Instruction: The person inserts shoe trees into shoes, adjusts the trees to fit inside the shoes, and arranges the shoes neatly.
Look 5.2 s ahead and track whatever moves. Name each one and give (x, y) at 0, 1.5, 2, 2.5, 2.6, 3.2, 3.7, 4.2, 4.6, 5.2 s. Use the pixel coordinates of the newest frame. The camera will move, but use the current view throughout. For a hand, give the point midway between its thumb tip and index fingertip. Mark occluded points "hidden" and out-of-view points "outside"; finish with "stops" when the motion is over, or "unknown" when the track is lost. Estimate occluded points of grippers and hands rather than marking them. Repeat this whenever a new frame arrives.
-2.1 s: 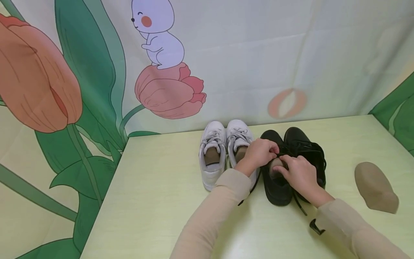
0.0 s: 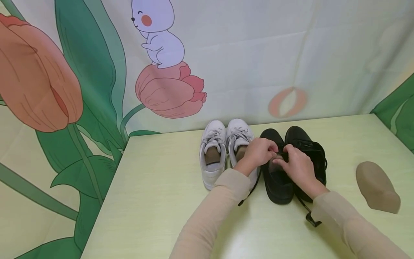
tan foam shoe tree: (377, 187) (377, 187) (377, 187) (377, 187) (377, 187) (377, 187) (377, 187) (373, 178) stops
left hand: (264, 150) (272, 148) (281, 148) (285, 150) (285, 151) (288, 152) (290, 151) (291, 151) (291, 148) (290, 146)
right hand: (267, 154) (290, 152) (305, 153) (317, 157) (319, 157) (332, 161) (340, 164) (346, 166) (350, 170) (350, 175)

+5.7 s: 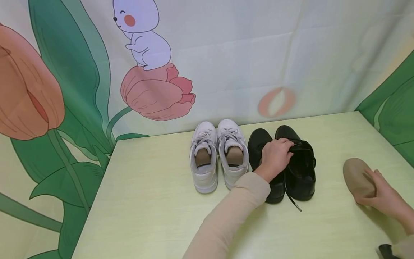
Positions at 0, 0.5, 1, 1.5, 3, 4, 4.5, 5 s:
tan foam shoe tree: (359, 179) (359, 181) (357, 180) (355, 177) (339, 169) (325, 174) (316, 171) (312, 167)
right hand: (339, 177) (338, 179) (337, 179) (334, 176) (323, 171) (310, 174) (302, 172) (298, 170)

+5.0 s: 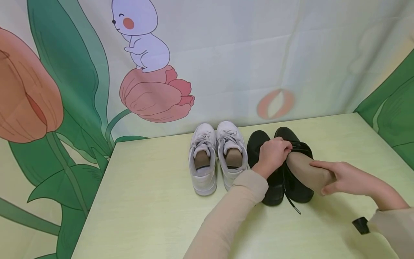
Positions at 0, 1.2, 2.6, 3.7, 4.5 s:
tan foam shoe tree: (309, 172) (305, 168) (301, 164) stops
right hand: (298, 172) (295, 165) (286, 159) (283, 157) (285, 156)

